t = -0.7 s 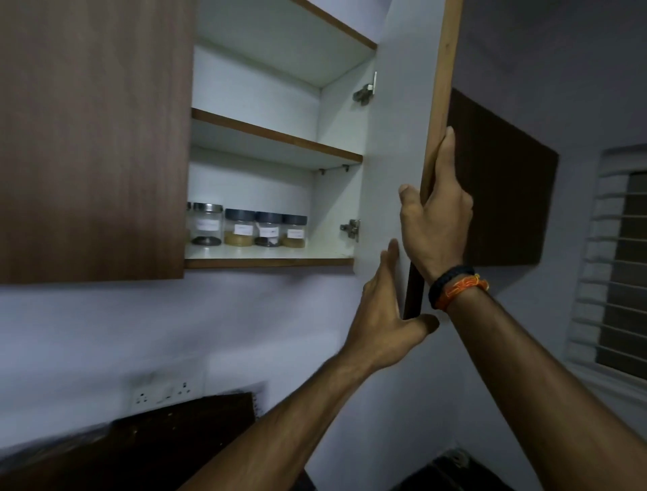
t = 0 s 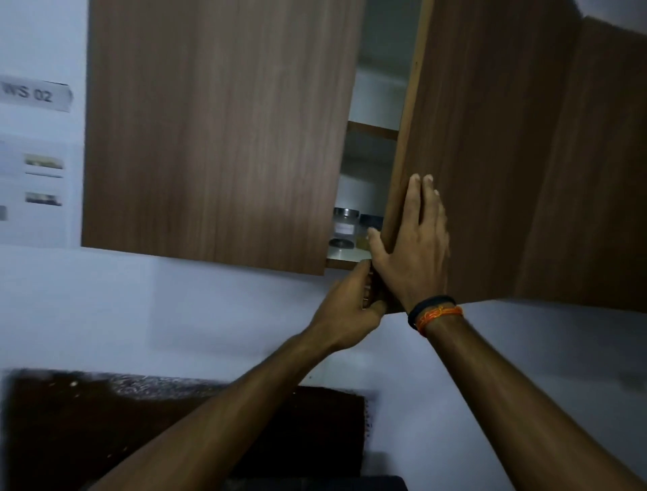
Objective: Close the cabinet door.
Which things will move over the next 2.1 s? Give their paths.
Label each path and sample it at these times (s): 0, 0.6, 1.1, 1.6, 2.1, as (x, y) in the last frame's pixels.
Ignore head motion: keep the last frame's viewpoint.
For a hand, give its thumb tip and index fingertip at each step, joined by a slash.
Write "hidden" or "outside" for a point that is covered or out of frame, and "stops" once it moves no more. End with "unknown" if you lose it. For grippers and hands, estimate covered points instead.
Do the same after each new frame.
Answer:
brown wooden cabinet door: (475, 147) (445, 151) (440, 161) stops
left hand: (385, 300)/(386, 263) (331, 281)/(338, 228) (334, 250)/(335, 214) (329, 261)/(332, 215) (320, 271)/(324, 227)
right hand: (372, 229)/(419, 179) (346, 254)/(358, 212) (333, 253)/(350, 216) (340, 253)/(350, 217) (345, 268)/(350, 225)

